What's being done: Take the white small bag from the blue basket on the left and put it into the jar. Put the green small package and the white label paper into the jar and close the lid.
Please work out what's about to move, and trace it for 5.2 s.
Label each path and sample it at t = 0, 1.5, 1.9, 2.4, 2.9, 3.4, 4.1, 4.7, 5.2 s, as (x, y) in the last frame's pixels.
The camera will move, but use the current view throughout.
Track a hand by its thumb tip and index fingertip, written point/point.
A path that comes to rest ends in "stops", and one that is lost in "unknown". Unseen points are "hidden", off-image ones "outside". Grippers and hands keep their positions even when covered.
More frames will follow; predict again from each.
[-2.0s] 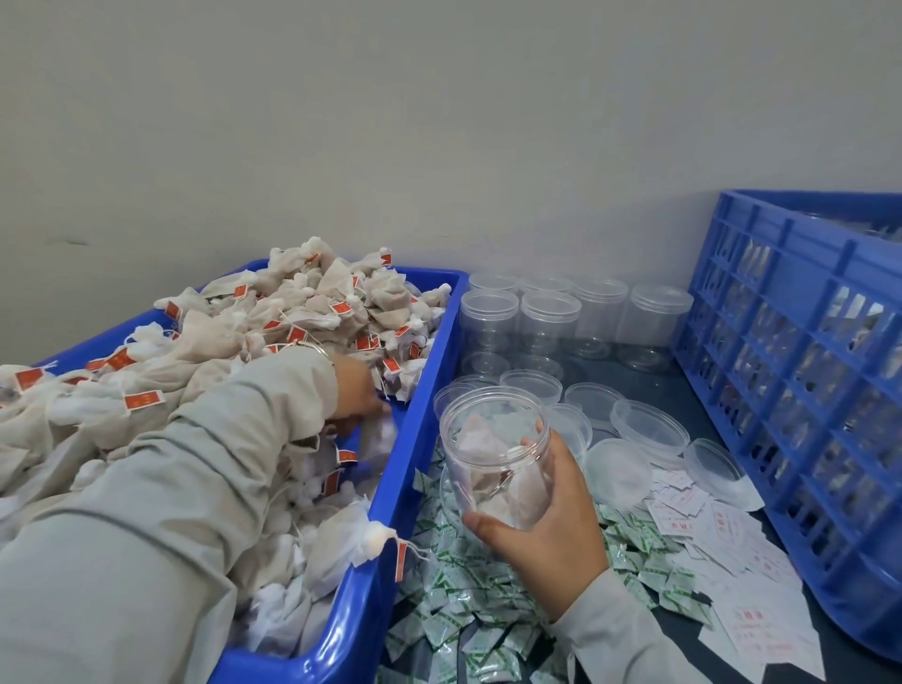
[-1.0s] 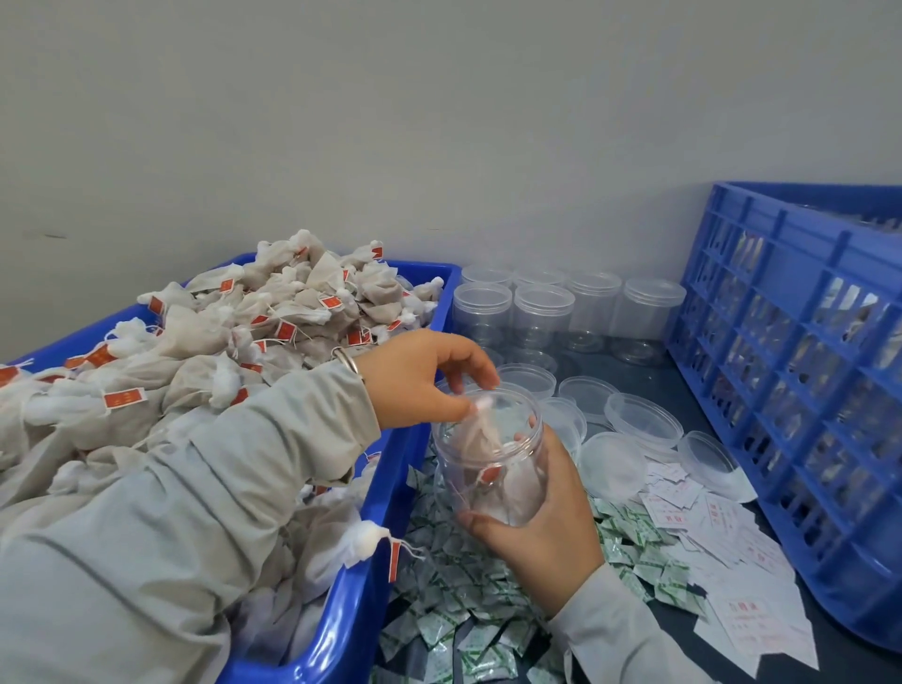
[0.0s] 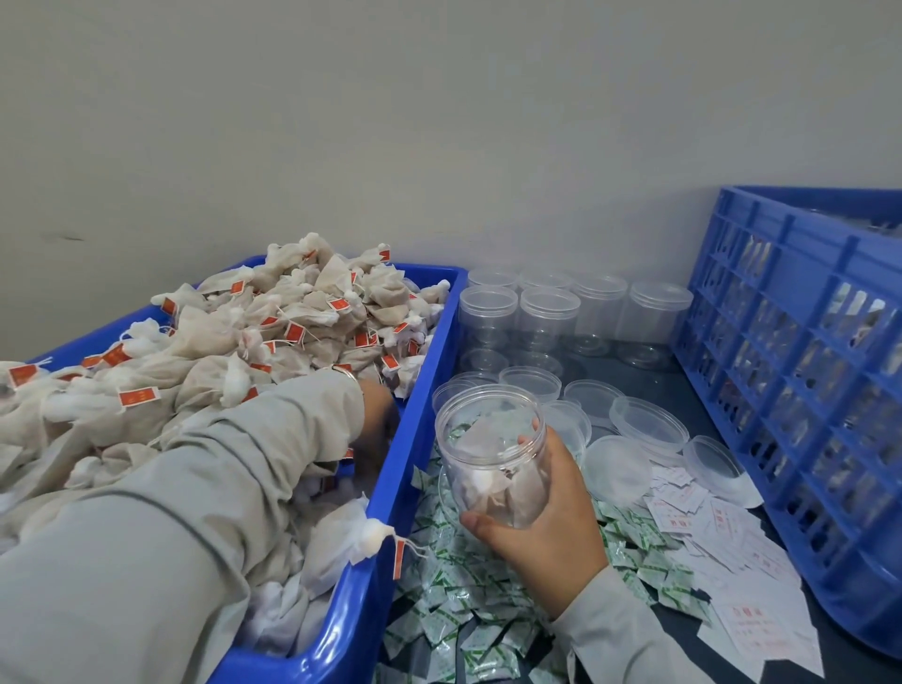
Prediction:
clear plastic jar: (493, 457) (498, 456) (522, 443) (472, 370) (500, 425) (504, 430) (510, 438) stops
white small bag with red tag: hidden (507, 435) (535, 428) (475, 348) (514, 405) (519, 412) (531, 417) stops
small green packet: hidden hidden hidden hidden hidden (604, 477) (520, 434) hidden hidden
left hand: (377, 448)/(373, 439) (491, 369)/(504, 354) (537, 491)/(531, 340) (501, 359)/(452, 287) (539, 442)/(506, 338) (542, 458)/(509, 347) (552, 475)/(526, 357) stops
right hand: (453, 519)/(512, 422) (461, 524)/(502, 426) (477, 501)/(525, 420) (578, 476)/(563, 458) (566, 516)/(559, 480) (588, 475)/(570, 458) (577, 448)/(556, 415) (698, 477)/(679, 456) (678, 520)/(683, 488)

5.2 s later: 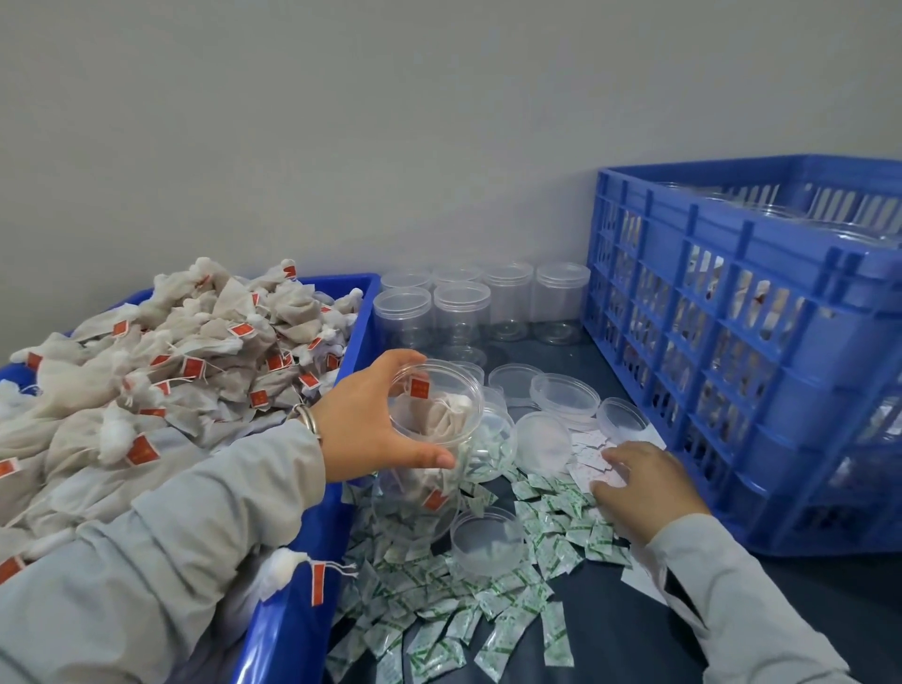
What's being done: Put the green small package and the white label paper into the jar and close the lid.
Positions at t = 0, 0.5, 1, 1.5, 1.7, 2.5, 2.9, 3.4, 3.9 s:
white label paper: hidden hidden hidden hidden hidden (618, 423) (447, 399) (458, 415) hidden
left hand: (460, 466)/(429, 352) (457, 464)/(432, 351) (455, 468)/(430, 353) (456, 466)/(431, 352) (453, 468)/(431, 352) (452, 477)/(430, 346) (454, 473)/(440, 366) (457, 468)/(445, 369) (464, 447)/(432, 351)
right hand: (598, 479)/(600, 448) (593, 453)/(585, 449) (577, 467)/(595, 484) (582, 468)/(585, 488) (593, 460)/(605, 493) (631, 424)/(627, 423) (464, 393)/(446, 382) (451, 400)/(439, 373) (447, 452)/(450, 419)

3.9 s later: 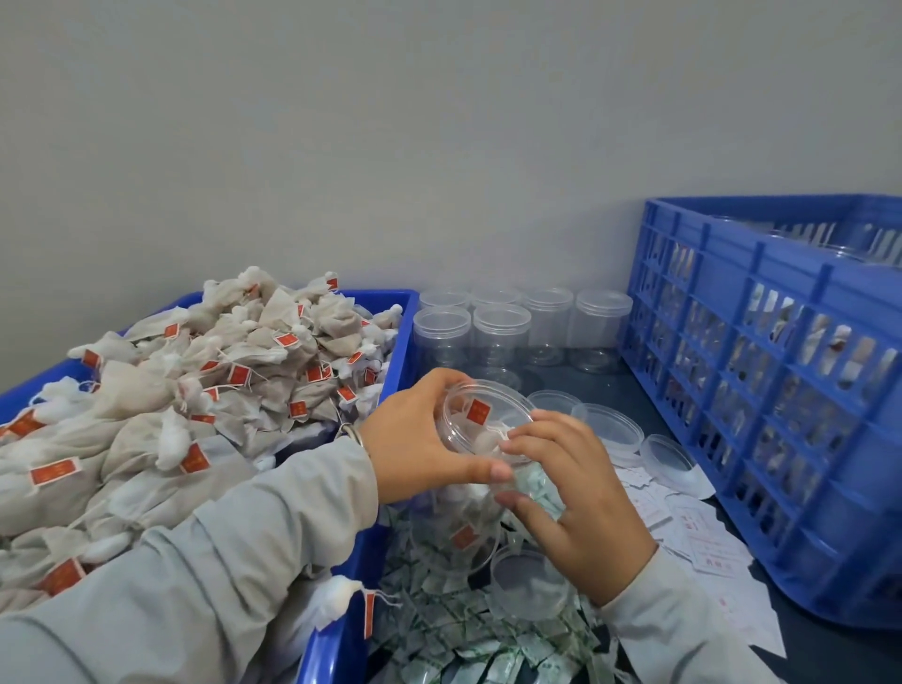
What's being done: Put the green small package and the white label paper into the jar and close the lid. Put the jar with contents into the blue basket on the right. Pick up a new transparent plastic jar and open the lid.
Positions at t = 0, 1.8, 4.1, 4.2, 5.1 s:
clear plastic jar: (474, 465) hidden outside outside hidden

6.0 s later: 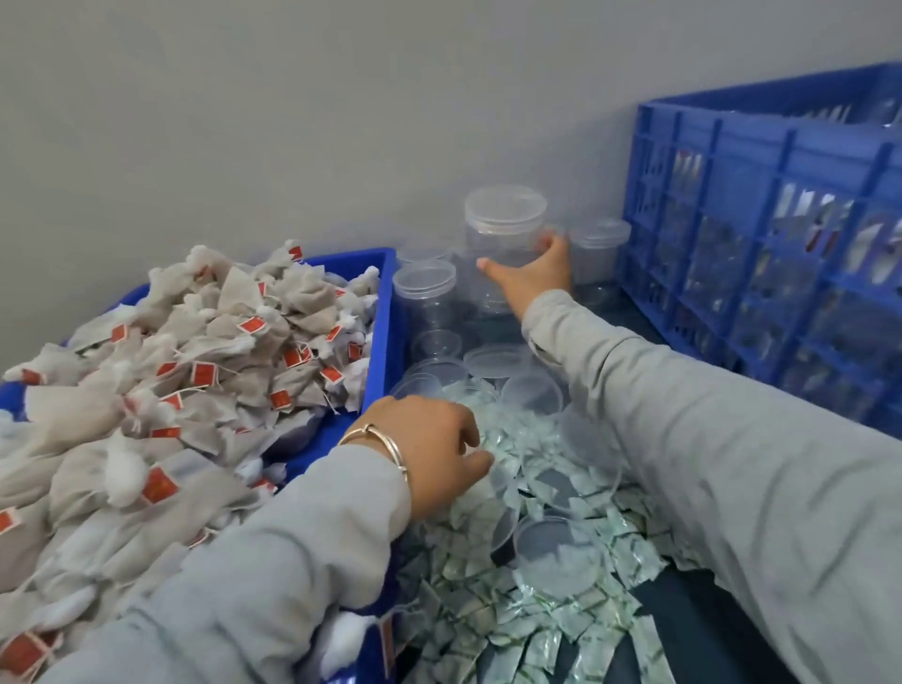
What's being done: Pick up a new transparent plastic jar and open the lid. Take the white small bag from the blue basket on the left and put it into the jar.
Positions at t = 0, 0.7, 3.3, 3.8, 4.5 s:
clear plastic jar: (506, 257) (517, 428) (491, 424) (485, 427) (474, 436)
clear plastic lid: (506, 206) (477, 391) hidden hidden hidden
left hand: (494, 438)/(483, 425) (542, 460)/(501, 316) unknown
right hand: (477, 257)/(536, 235) (482, 488)/(521, 365) (469, 503)/(512, 379) (465, 510)/(505, 382) (456, 519)/(499, 387)

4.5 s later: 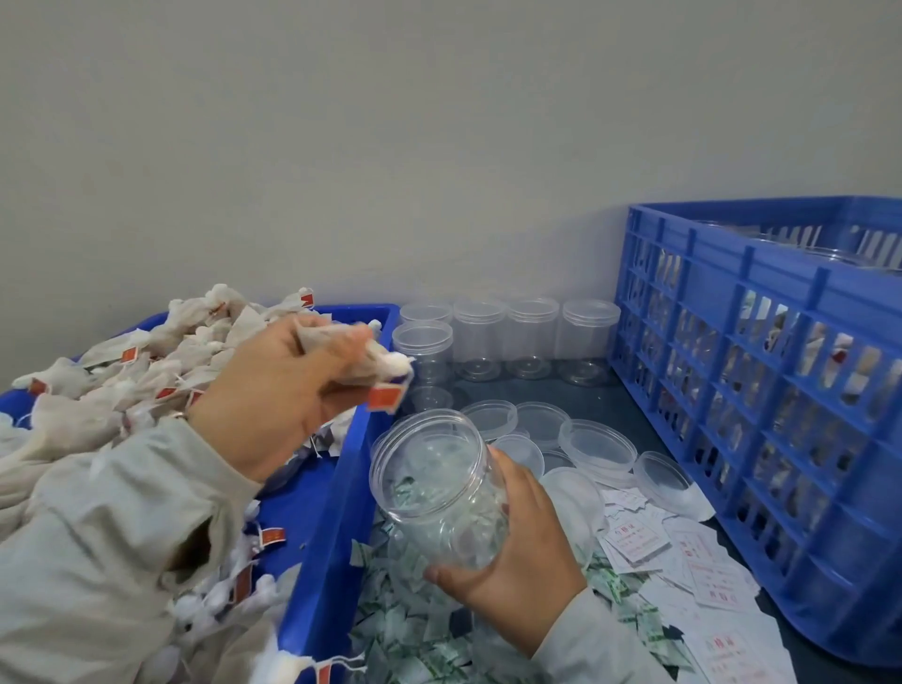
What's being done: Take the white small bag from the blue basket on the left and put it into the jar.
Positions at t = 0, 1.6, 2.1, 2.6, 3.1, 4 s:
white small bag with red tag: (352, 357) (463, 540) (465, 538) (460, 548) (465, 539) (456, 549)
white small bag with red tag: hidden hidden (335, 344) (470, 515) (476, 507) (475, 521)
left hand: (367, 319)/(363, 329) (251, 457)/(238, 418) (361, 329)/(345, 331) (427, 446)/(453, 445) (246, 470)/(236, 434) (419, 421)/(436, 388)
right hand: (416, 576)/(473, 446) (419, 587)/(477, 450) (425, 579)/(481, 448) (430, 558)/(466, 443) (427, 565)/(483, 440) (430, 566)/(471, 441)

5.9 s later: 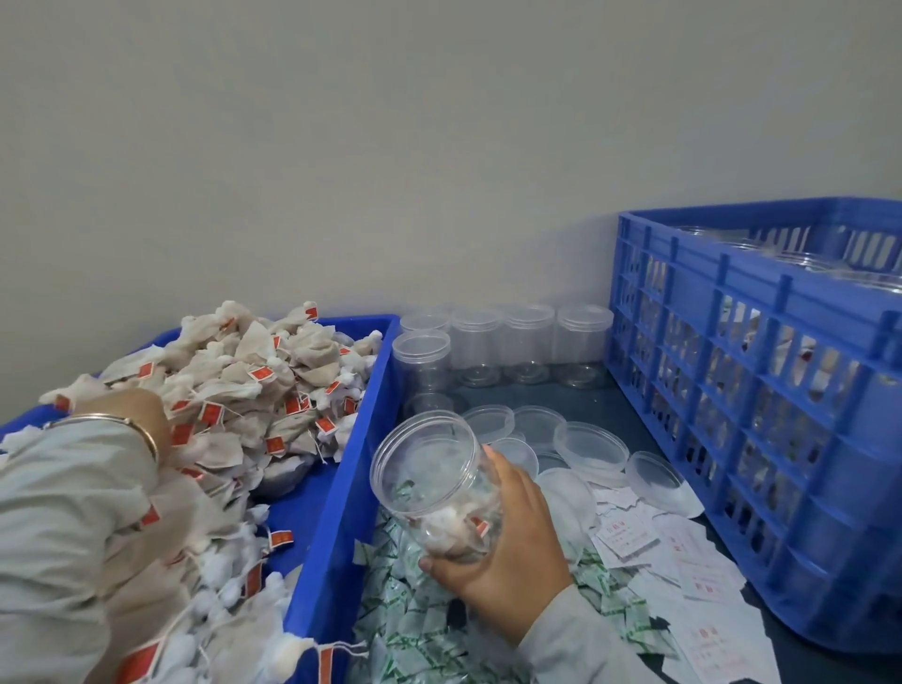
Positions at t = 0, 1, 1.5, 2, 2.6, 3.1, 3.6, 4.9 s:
clear plastic jar: (440, 488) (438, 494) (441, 487) (446, 485) (442, 488) (436, 495) (435, 500) (405, 450)
white small bag with red tag: (451, 525) (449, 535) (448, 528) (453, 525) (450, 528) (445, 536) (444, 542) hidden
white small bag with red tag: hidden (407, 459) (472, 497) (477, 494) (474, 497) (470, 505) hidden hidden
white small bag with red tag: hidden hidden hidden hidden hidden (378, 392) (424, 491) (408, 425)
left hand: (174, 408)/(153, 378) (423, 446)/(429, 441) (358, 394)/(366, 392) (212, 433)/(184, 388) (195, 411)/(178, 410) (387, 386)/(386, 345) (425, 476)/(444, 462) (446, 439)/(391, 364)
right hand: (412, 565)/(468, 440) (423, 559)/(467, 448) (413, 565)/(474, 447) (418, 559)/(480, 443) (415, 564)/(478, 442) (413, 566)/(470, 449) (412, 574)/(463, 452) (427, 610)/(403, 587)

